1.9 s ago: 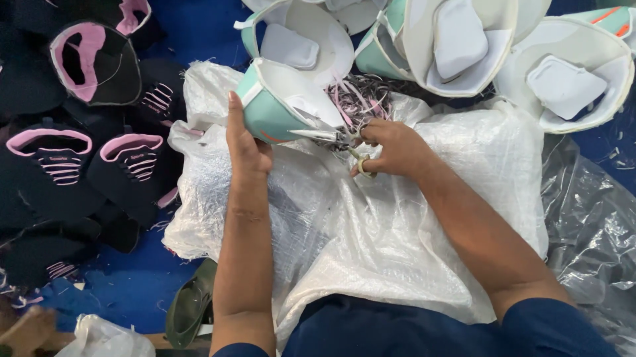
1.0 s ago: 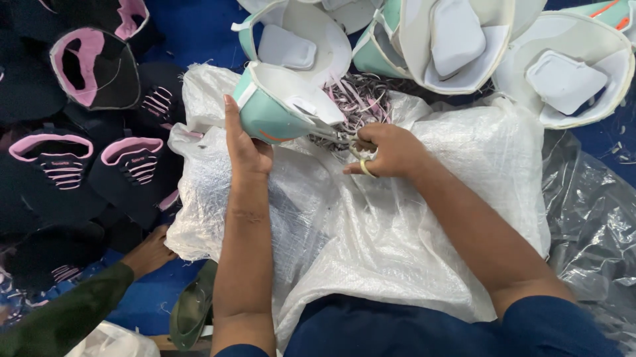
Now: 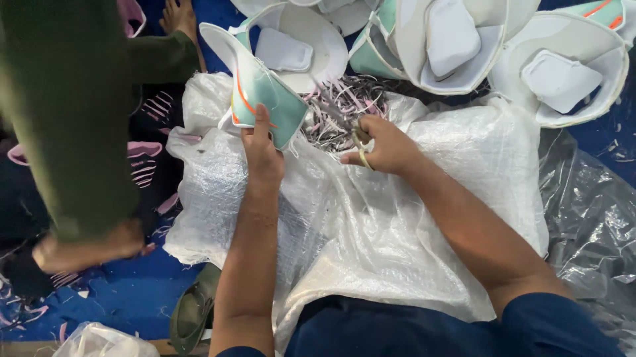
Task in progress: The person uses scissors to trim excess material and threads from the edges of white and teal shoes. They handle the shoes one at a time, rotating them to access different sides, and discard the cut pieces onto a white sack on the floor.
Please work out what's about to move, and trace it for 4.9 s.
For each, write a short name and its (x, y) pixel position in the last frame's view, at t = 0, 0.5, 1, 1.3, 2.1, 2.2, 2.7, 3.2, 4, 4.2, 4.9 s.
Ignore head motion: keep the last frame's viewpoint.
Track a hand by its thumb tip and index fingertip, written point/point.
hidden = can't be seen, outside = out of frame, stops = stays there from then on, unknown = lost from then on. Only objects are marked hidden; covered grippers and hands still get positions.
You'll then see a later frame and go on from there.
metal scissors with yellowish handles: (348, 126) (345, 123) (345, 129) (350, 104) (352, 114) (354, 109) (340, 129) (355, 103) (357, 103) (356, 108) (362, 100)
white and teal shoe upper: (258, 89) (288, 92) (270, 87) (290, 78) (273, 83) (270, 86) (276, 92) (249, 79) (291, 160) (229, 82) (275, 57)
left hand: (260, 107)/(263, 93) (298, 119)/(297, 111) (293, 117)/(290, 106) (324, 127)/(319, 117) (322, 127)/(316, 121) (313, 124)/(308, 115) (283, 121)/(274, 105) (300, 125)/(286, 110) (285, 127)/(261, 120) (285, 118)/(260, 103) (312, 123)/(303, 107)
right hand: (344, 161)/(366, 143) (340, 158)/(364, 145) (339, 163)/(363, 148) (344, 137)/(361, 134) (343, 139)/(368, 130) (345, 134)/(369, 132) (339, 164)/(363, 145) (345, 137)/(363, 134) (353, 132)/(370, 130) (349, 135)/(369, 132) (351, 140)/(359, 126)

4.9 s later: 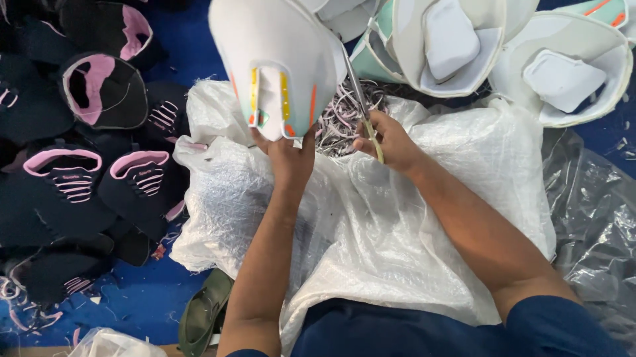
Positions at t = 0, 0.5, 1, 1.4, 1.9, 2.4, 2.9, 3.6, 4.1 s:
metal scissors with yellowish handles: (363, 107) (402, 79) (411, 77) (429, 64) (425, 60) (463, 58) (481, 60) (347, 149) (353, 154)
white and teal shoe upper: (276, 67) (309, 72) (311, 76) (312, 73) (295, 93) (326, 166) hidden hidden hidden
white and teal shoe upper: (449, 42) (449, 42) (449, 42) (449, 42) (449, 42) (449, 42) (442, 42) (277, 97) (265, 89)
left hand: (314, 131)/(304, 116) (308, 141)/(303, 120) (303, 142)/(304, 118) (309, 142)/(302, 118) (288, 126)/(285, 114) (237, 156)/(265, 140) (417, 89)/(402, 88) (236, 113)/(242, 108) (227, 113)/(232, 106)
right hand: (353, 147)/(360, 133) (376, 112)/(413, 98) (397, 99)/(425, 103) (405, 89)/(411, 102) (402, 90)/(409, 102) (433, 71)/(432, 92) (447, 74)/(442, 93) (357, 176)/(350, 174) (370, 186)/(341, 177)

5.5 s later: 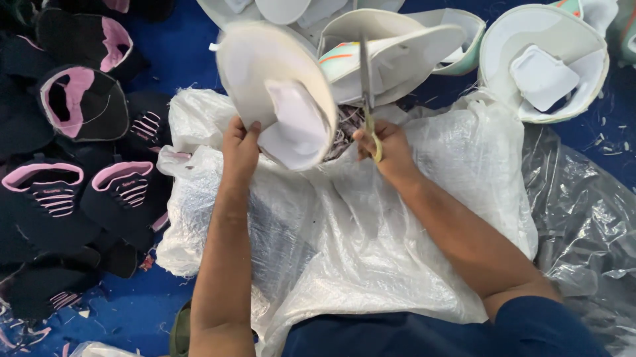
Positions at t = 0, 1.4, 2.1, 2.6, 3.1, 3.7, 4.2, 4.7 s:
metal scissors with yellowish handles: (368, 104) (348, 130) (330, 130) (332, 130) (334, 129) (329, 137) (386, 89) (390, 90)
white and teal shoe upper: (278, 97) (251, 103) (268, 105) (274, 108) (268, 103) (280, 108) (311, 130) (314, 97)
white and teal shoe upper: (386, 58) (411, 46) stops
left hand: (258, 122)/(260, 114) (248, 117)/(244, 105) (262, 124)/(254, 104) (270, 126)/(265, 107) (263, 123)/(257, 104) (277, 128)/(273, 109) (287, 133)/(284, 120) (267, 122)/(278, 109)
right hand: (359, 131)/(359, 135) (340, 153)/(362, 141) (345, 151)/(356, 142) (349, 150)/(358, 142) (337, 155)/(358, 143) (340, 160)/(356, 150) (373, 118)/(356, 125) (357, 133)/(348, 114)

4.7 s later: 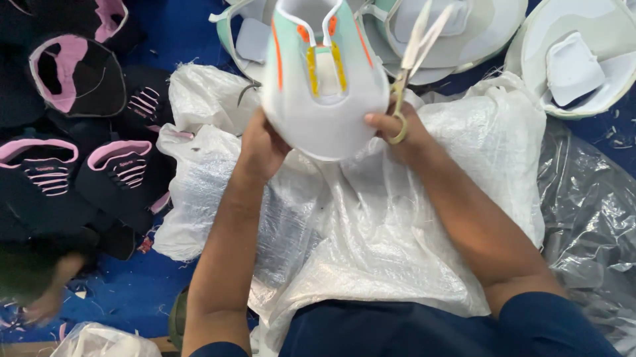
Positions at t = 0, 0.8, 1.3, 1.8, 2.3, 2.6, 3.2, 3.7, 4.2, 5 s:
metal scissors with yellowish handles: (404, 74) (340, 121) (343, 118) (339, 120) (339, 121) (339, 125) (364, 105) (375, 86) (351, 119) (341, 110)
white and teal shoe upper: (324, 79) (260, 68) (277, 73) (272, 72) (281, 74) (286, 75) (275, 71) (258, 59) (249, 66) (274, 99)
left hand: (272, 105)/(283, 90) (257, 100)/(248, 82) (270, 105)/(265, 86) (266, 102)/(255, 82) (277, 104)/(267, 88) (272, 102)/(267, 85) (256, 98)/(253, 79) (274, 105)/(274, 93) (240, 97)/(230, 80) (245, 97)/(242, 82)
right hand: (368, 119)/(358, 99) (342, 157)/(370, 140) (344, 145)/(370, 135) (340, 152)/(370, 136) (342, 151)/(368, 139) (340, 155)/(368, 148) (351, 132)/(355, 136) (357, 118)/(365, 116) (352, 140)/(360, 135) (357, 137)/(366, 123)

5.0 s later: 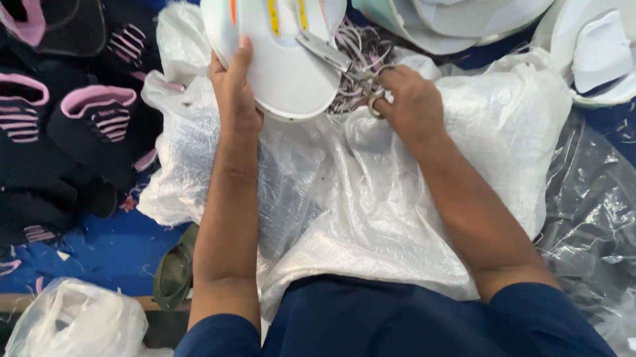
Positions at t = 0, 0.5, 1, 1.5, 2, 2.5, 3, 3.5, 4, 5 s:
metal scissors with yellowish handles: (353, 69) (351, 77) (346, 81) (347, 81) (351, 84) (359, 74) (357, 70) (360, 79) (350, 83) (386, 58)
white and teal shoe upper: (278, 48) (278, 44) (279, 41) (271, 30) (278, 37) (279, 36) (276, 35) (276, 31) (279, 36) (336, 53)
left hand: (245, 41)/(242, 22) (247, 39)/(243, 20) (255, 42)/(251, 25) (262, 69)/(254, 27) (263, 71)/(258, 28) (258, 70)/(250, 27) (261, 72)/(252, 26) (263, 71)/(251, 28) (263, 71)/(253, 31) (306, 62)/(289, 36)
right hand: (367, 102)/(379, 87) (354, 106)/(380, 93) (341, 120)/(373, 96) (347, 113)/(374, 98) (350, 109)/(377, 100) (345, 115)/(381, 98) (355, 100)/(384, 89) (349, 110)/(385, 97) (350, 112)/(377, 98) (360, 97)/(359, 86)

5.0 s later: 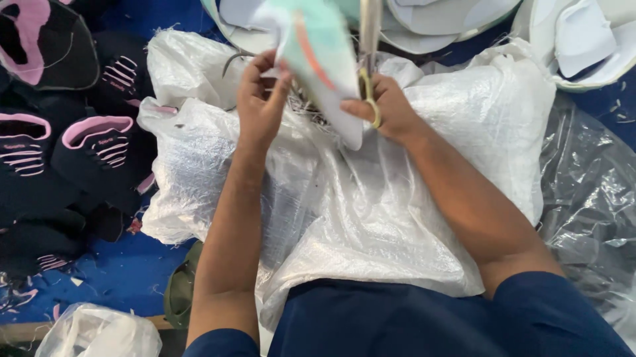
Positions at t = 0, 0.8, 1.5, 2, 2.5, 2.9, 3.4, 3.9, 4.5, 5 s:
metal scissors with yellowish handles: (367, 64) (376, 53) (351, 71) (371, 59) (404, 41) (381, 52) (353, 59) (413, 41) (396, 41) (367, 48)
white and teal shoe upper: (318, 64) (252, 45) (321, 91) (319, 93) (338, 73) (278, 52) (270, 53) (284, 52) (304, 55) (256, 47)
left hand: (290, 76)/(272, 53) (234, 73)/(245, 55) (292, 83)/(296, 86) (306, 89)/(293, 80) (335, 137)/(327, 114) (241, 71)/(252, 59) (180, 75)/(211, 42) (215, 84)/(241, 47) (221, 82)/(250, 53) (177, 75)/(209, 42)
right hand: (346, 104)/(345, 93) (355, 83)/(362, 84) (347, 103)/(350, 95) (348, 103)/(352, 96) (370, 74)/(377, 71) (359, 84)/(362, 83) (343, 101)/(346, 94) (374, 70)/(384, 65) (362, 81)/(372, 74) (348, 87)/(355, 84)

